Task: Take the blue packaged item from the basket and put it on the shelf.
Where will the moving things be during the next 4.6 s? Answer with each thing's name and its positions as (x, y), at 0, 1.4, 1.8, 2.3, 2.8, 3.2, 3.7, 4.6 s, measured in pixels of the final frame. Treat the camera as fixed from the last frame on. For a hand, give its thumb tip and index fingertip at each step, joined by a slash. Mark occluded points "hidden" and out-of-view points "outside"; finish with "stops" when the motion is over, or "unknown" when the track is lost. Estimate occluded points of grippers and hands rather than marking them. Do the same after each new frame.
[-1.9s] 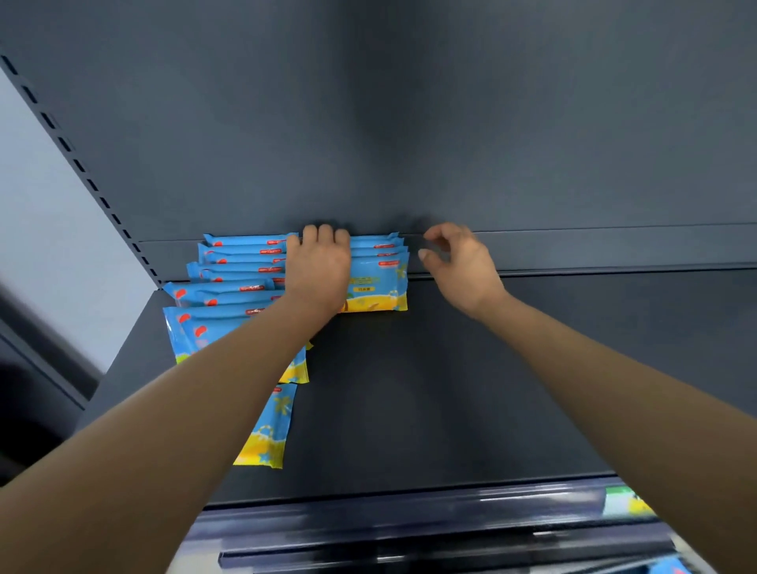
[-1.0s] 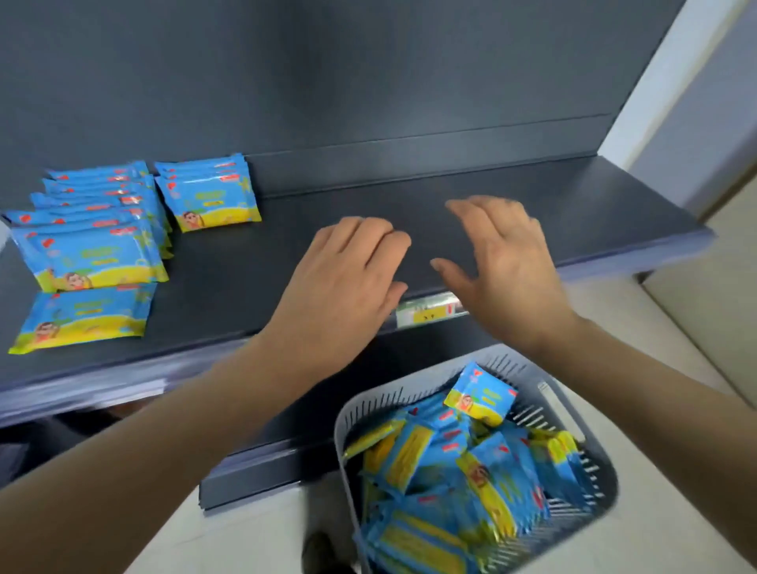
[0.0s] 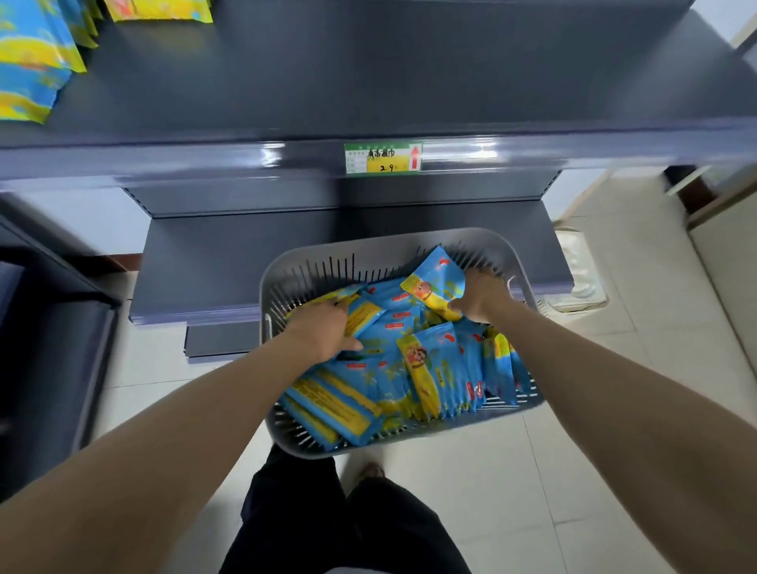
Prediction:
blue and yellow wipes pack: (434, 284) outside outside outside outside stops
blue and yellow wipes pack: (358, 320) (183, 83) (111, 23) (151, 7) (160, 0) (155, 30) stops
left hand: (360, 347)/(341, 308) (117, 74)/(122, 57) outside outside outside outside (276, 52)/outside (330, 388)/(350, 365)
right hand: (450, 305)/(471, 279) outside outside outside outside outside (351, 25)/outside (482, 365)/(485, 335)

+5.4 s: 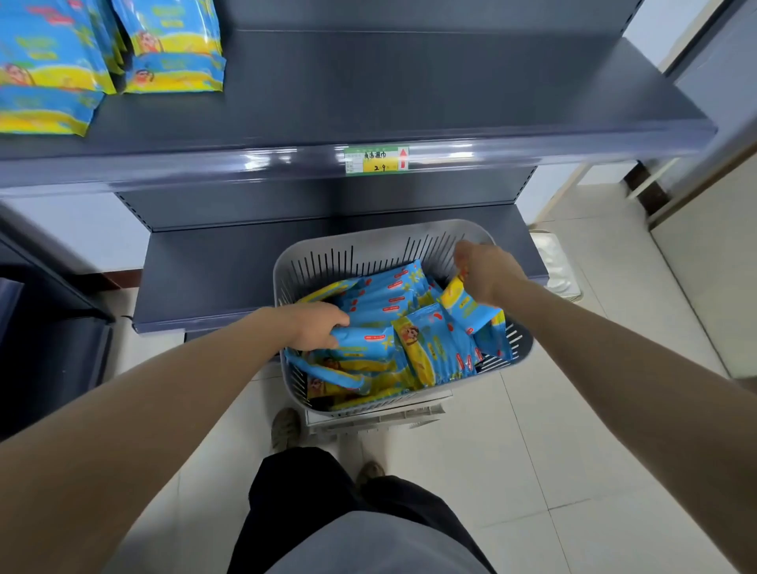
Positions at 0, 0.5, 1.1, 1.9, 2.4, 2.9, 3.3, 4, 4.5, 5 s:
blue and yellow wipes pack: (471, 308) (407, 202) (258, 35) (173, 67) (164, 42) stops
blue and yellow wipes pack: (358, 347) (338, 254) (197, 117) (128, 99) (171, 92) (169, 59) (170, 66) (165, 80) stops
left hand: (338, 341)/(337, 336) (311, 242)/(316, 236) (155, 100)/(162, 99) (87, 80)/(96, 78) (149, 80)/(139, 50) (148, 59)/(121, 15) (154, 97)/(126, 22) (264, 84)/(243, 17) (345, 329)/(355, 300) (326, 357)/(338, 329)
right hand: (478, 273)/(463, 258) (407, 169)/(412, 154) (256, 24)/outside (137, 39)/(124, 12) (185, 6)/(180, 3) (198, 3)/(199, 8) (200, 9)/(204, 10) (311, 47)/(311, 22) (397, 284)/(389, 261) (432, 344)/(436, 304)

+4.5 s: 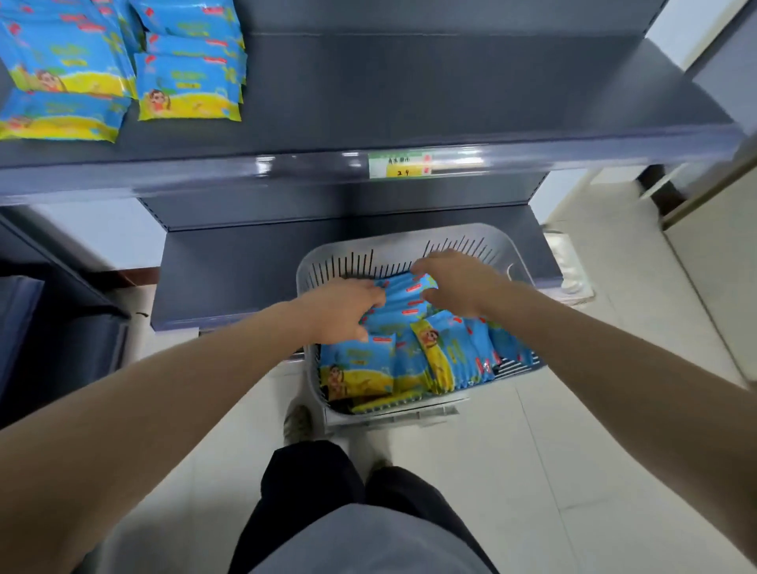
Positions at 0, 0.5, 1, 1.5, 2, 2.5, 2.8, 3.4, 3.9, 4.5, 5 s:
blue and yellow wipes pack: (444, 352) (443, 349) (445, 338) (368, 63) (308, 3) (292, 3) outside outside stops
blue and yellow wipes pack: (357, 367) (361, 365) (366, 355) (311, 153) (277, 47) (290, 46) (288, 29) outside outside stops
left hand: (369, 334)/(378, 305) (348, 360)/(359, 332) (352, 351)/(357, 331) (299, 145)/(303, 128) (258, 40)/(260, 21) (276, 23)/(280, 10) (274, 6)/outside outside outside (413, 189)/(405, 128) (366, 354)/(368, 320)
right hand: (420, 289)/(411, 266) (452, 348)/(455, 307) (453, 338)/(451, 307) (373, 35)/outside outside outside outside outside outside (456, 148)/(451, 100) (425, 314)/(417, 294)

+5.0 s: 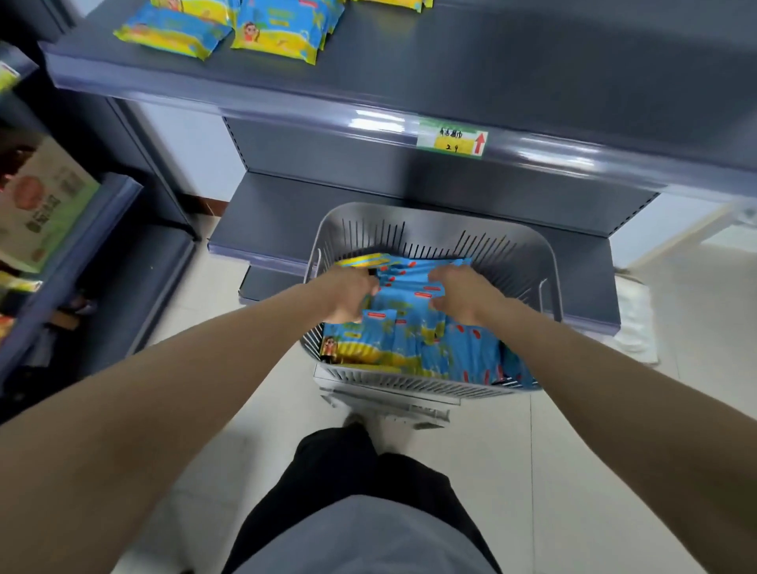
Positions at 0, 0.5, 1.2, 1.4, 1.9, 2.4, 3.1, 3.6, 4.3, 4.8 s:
blue and yellow wipes pack: (406, 305) (402, 294) (461, 26) outside outside outside outside hidden hidden hidden
blue and yellow wipes pack: (358, 337) (360, 337) (420, 134) (424, 17) (394, 11) (393, 0) outside stops
left hand: (361, 316)/(375, 287) (347, 338)/(357, 315) (399, 116)/(409, 103) (401, 0)/outside outside outside outside outside (442, 129)/(437, 48) (365, 316)/(368, 288)
right hand: (433, 299)/(434, 278) (426, 312)/(424, 290) (488, 42)/(487, 18) outside outside outside outside outside (526, 77)/outside (431, 299)/(424, 276)

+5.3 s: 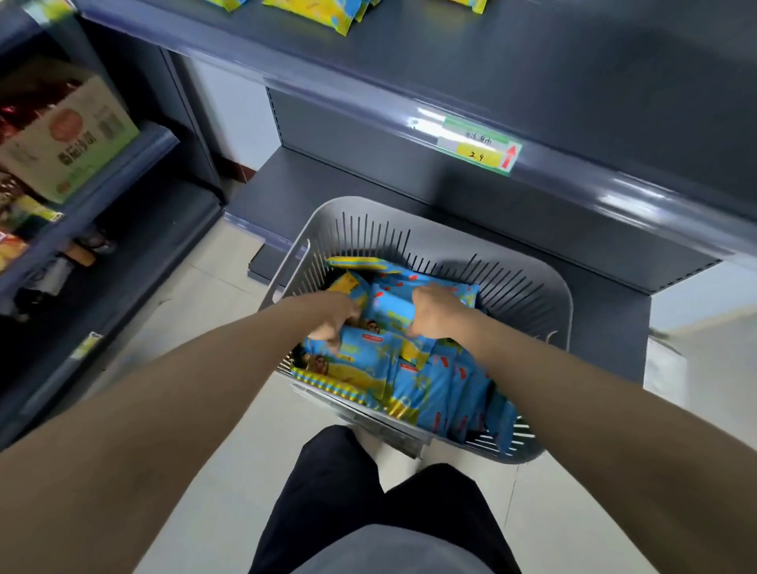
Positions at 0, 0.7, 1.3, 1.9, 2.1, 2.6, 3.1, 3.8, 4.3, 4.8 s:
blue and yellow wipes pack: (393, 312) (449, 167) outside outside outside outside stops
blue and yellow wipes pack: (350, 356) (383, 245) outside outside outside outside (420, 2) stops
blue and yellow wipes pack: hidden (412, 311) (412, 311) (412, 311) (412, 311) (412, 311) (412, 311) (412, 311) (409, 309) (421, 276)
blue and yellow wipes pack: hidden (349, 355) (349, 355) (349, 355) (349, 355) (349, 355) (349, 355) (349, 355) (353, 358) (371, 331)
left hand: (333, 352)/(347, 325) (357, 231)/(369, 213) outside outside outside outside outside (368, 228)/(388, 184) (346, 354)/(372, 321) (353, 311)/(374, 301)
right hand: (413, 330)/(424, 319) (474, 159)/(478, 139) outside outside outside outside outside (425, 207)/(425, 170) (428, 319)/(431, 292) (441, 259)/(440, 259)

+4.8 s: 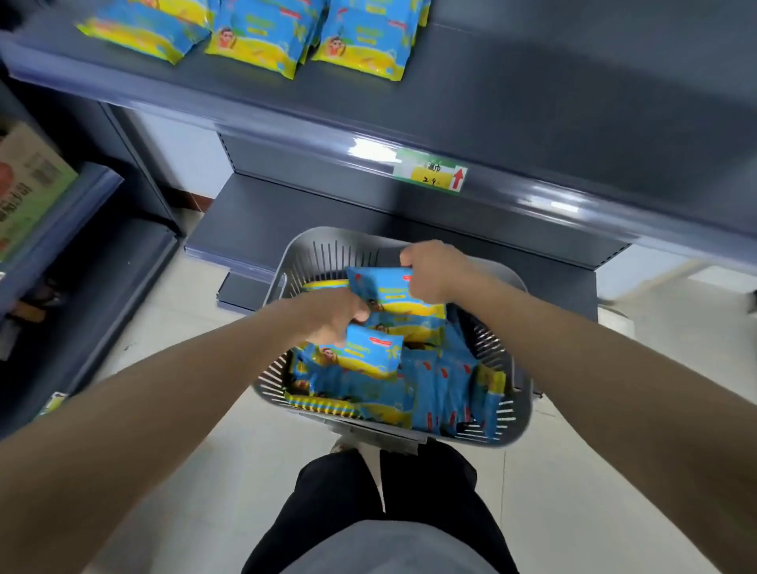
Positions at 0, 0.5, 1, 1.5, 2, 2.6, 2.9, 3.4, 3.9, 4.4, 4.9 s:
blue and yellow wipes pack: (396, 292) (408, 47) (363, 32) (373, 4) outside (368, 10) stops
blue and yellow wipes pack: (358, 350) (394, 105) (336, 37) (351, 31) (357, 54) (348, 66) stops
blue and yellow wipes pack: hidden (404, 318) (404, 318) (404, 318) (404, 318) (404, 318) (404, 318) (404, 318) (400, 316) (413, 279) (473, 66)
blue and yellow wipes pack: hidden (377, 389) (377, 389) (377, 389) (377, 389) (377, 389) (377, 389) (377, 389) (382, 394) (386, 378) (435, 171)
left hand: (339, 335)/(357, 322) (357, 117)/(362, 98) (314, 42)/(319, 23) (336, 22)/(336, 3) (340, 32)/outside outside (356, 179)/(365, 134) (348, 321)/(355, 293) (357, 381)/(368, 358) (369, 361)/(374, 350) (415, 143)/(434, 139)
right hand: (412, 276)/(411, 276) (432, 50)/(433, 30) (386, 35)/(405, 10) outside outside outside (402, 169)/(401, 131) (424, 300)/(426, 283) (427, 322)/(429, 299) (432, 263)/(430, 259) (506, 53)/(509, 28)

